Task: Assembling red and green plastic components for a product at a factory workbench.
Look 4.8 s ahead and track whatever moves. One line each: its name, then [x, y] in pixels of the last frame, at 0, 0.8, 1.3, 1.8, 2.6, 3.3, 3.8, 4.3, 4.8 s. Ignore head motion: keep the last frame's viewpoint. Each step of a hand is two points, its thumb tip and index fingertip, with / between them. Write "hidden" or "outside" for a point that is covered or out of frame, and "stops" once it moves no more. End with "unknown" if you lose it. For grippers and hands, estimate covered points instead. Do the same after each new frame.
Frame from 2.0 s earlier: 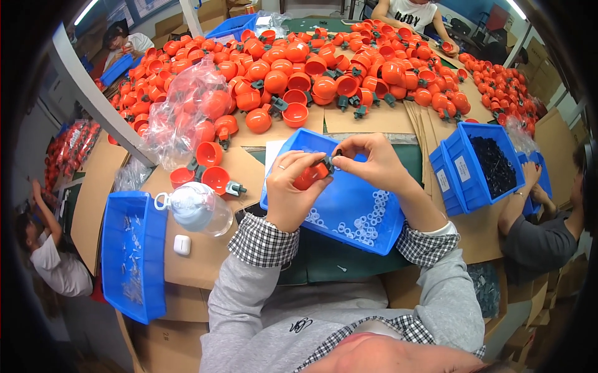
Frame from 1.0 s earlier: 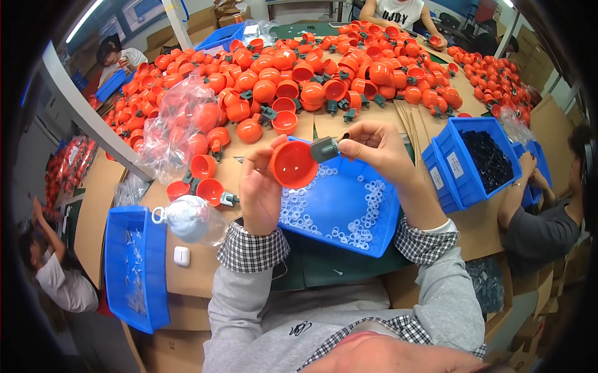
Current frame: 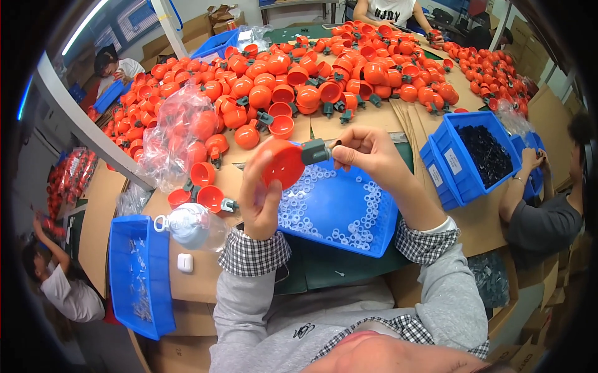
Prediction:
red drinker cup with green valve: [287, 163] [307, 169] [296, 151] [302, 160] [296, 164] [326, 147] [324, 128] [324, 142] [326, 141]
black wing nut: [336, 145] hidden hidden hidden hidden [380, 127] [376, 125] [376, 141] [380, 135]
left hand: [267, 183]/[268, 148] [263, 157]/[293, 134] [316, 189]/[298, 140] [270, 153]/[295, 159] [308, 184]/[276, 145] [302, 174]/[311, 132] [289, 117]/[308, 108] [301, 124]/[308, 120] [284, 114]/[314, 125]
right hand: [334, 153]/[334, 152] [351, 145]/[349, 140] [344, 130]/[349, 134] [342, 144]/[349, 146] [337, 147]/[345, 152] [379, 127]/[381, 131] [377, 130]/[381, 129] [370, 140]/[378, 135] [377, 139]/[381, 132]

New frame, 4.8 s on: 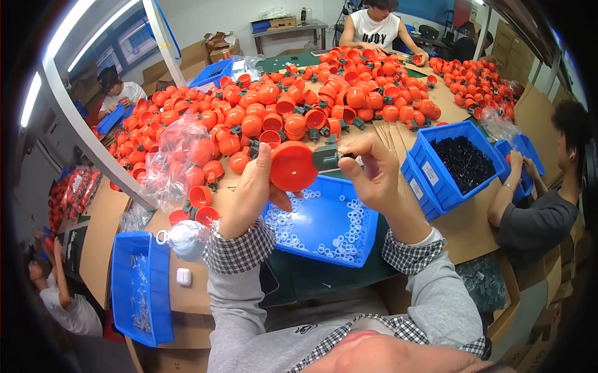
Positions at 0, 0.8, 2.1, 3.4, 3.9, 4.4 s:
red drinker cup with green valve: [298, 165] [301, 152] [300, 158] [291, 166] [289, 162] [283, 159]
black wing nut: [344, 156] [351, 139] [356, 151] [338, 154] stops
left hand: [261, 144]/[290, 152] [291, 180]/[282, 146] [259, 150]/[275, 131] [294, 188]/[287, 142] [269, 158]/[281, 155] [248, 147]/[277, 144]
right hand: [340, 160]/[345, 153] [351, 137]/[351, 142] [351, 154]/[352, 149] [339, 146]/[344, 169] [335, 156]/[344, 164] [333, 159]/[339, 165]

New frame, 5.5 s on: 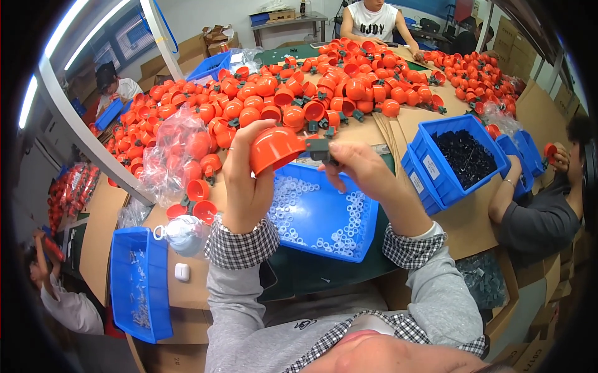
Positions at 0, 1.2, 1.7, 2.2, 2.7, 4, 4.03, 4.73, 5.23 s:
red drinker cup with green valve: [282, 149] [276, 151] [308, 200] [381, 100] hidden hidden hidden hidden hidden
red drinker cup with green valve: [271, 138] [271, 138] [271, 138] [271, 138] [271, 138] [239, 144] [235, 147] [257, 170] [252, 168]
left hand: [260, 157]/[267, 125] [257, 153]/[266, 137] [295, 190]/[298, 179] [286, 189]/[282, 169] [264, 171]/[262, 158] [212, 130]/[227, 120] [207, 130]/[221, 120] [232, 139]/[255, 131] [226, 132]/[248, 130]
right hand: [334, 143]/[329, 169] [318, 154]/[319, 175] [350, 195]/[351, 215] [430, 105]/[422, 117] [330, 163]/[332, 158] [291, 181]/[291, 177] [294, 188]/[294, 183] [295, 187]/[297, 182] [302, 204]/[299, 196]

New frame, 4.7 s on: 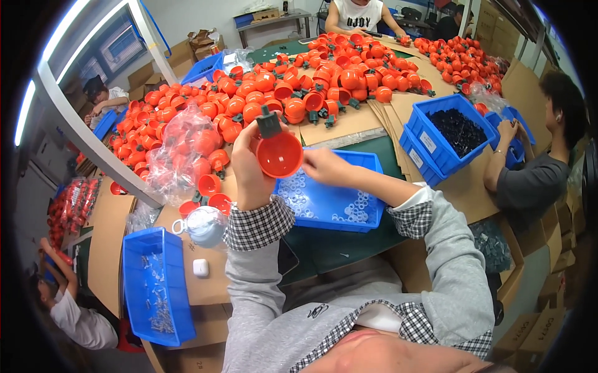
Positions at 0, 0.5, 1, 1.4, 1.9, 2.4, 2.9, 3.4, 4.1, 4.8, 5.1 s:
red drinker cup with green valve: [278, 151] [273, 148] [278, 151] [291, 159] [295, 161] [292, 166] [302, 166] [298, 157] [304, 151] [303, 157] [304, 158]
small white washer: hidden hidden hidden [305, 127] [304, 134] [303, 141] [315, 137] [309, 126] [330, 136] stops
left hand: [253, 124]/[274, 115] [250, 117]/[269, 114] [255, 117]/[274, 115] [290, 125]/[296, 131] [304, 125]/[303, 136] [294, 125]/[305, 135] [307, 131]/[312, 134] [300, 124]/[307, 121] [325, 142]/[321, 133] [327, 145]/[319, 136] [330, 150]/[321, 139]
right hand: [306, 171]/[307, 166] [315, 185]/[311, 178] [307, 189]/[303, 188] [310, 123]/[303, 122] [314, 131]/[309, 133] [315, 137]/[310, 139] [440, 117]/[440, 109] [443, 124]/[442, 120] [339, 137]/[339, 122] [340, 142]/[334, 125] [340, 142]/[335, 128]

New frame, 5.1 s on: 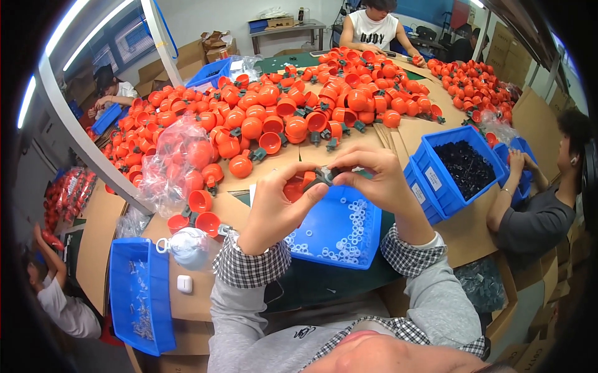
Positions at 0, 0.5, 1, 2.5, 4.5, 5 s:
red drinker cup with green valve: [300, 186] [301, 183] [315, 183] [292, 187] [334, 205] [343, 210]
left hand: [326, 188]/[317, 174] [321, 182]/[307, 162] [330, 190]/[316, 172] [265, 162]/[283, 183] [320, 244]/[278, 180] [324, 259]/[319, 231]
right hand: [338, 180]/[334, 165] [333, 176]/[330, 166] [339, 178]/[341, 171] [338, 176]/[346, 167] [367, 186]/[356, 175] [364, 176]/[357, 184]

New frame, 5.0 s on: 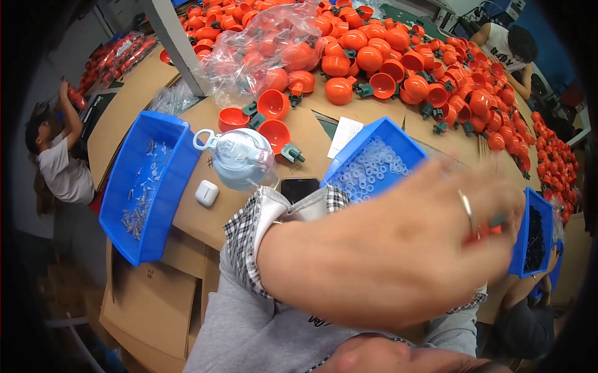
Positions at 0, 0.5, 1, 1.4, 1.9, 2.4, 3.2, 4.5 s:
red drinker cup with green valve: [484, 230] [479, 183] [476, 196] [471, 172] [463, 162] [455, 148] [432, 149] [443, 137]
left hand: [467, 293]/[483, 256] [467, 202]/[480, 120] [449, 235]/[489, 172] [497, 199]/[445, 130] [446, 193]/[487, 125] [495, 199]/[479, 100] [437, 104]/[423, 103] [466, 154]/[451, 115]
right hand: [506, 203]/[482, 198] [521, 194]/[494, 187] [524, 208]/[500, 213] [516, 225]/[502, 204] [501, 190]/[489, 184] [492, 178]/[472, 188] [468, 186]/[474, 184] [479, 163]/[462, 179]

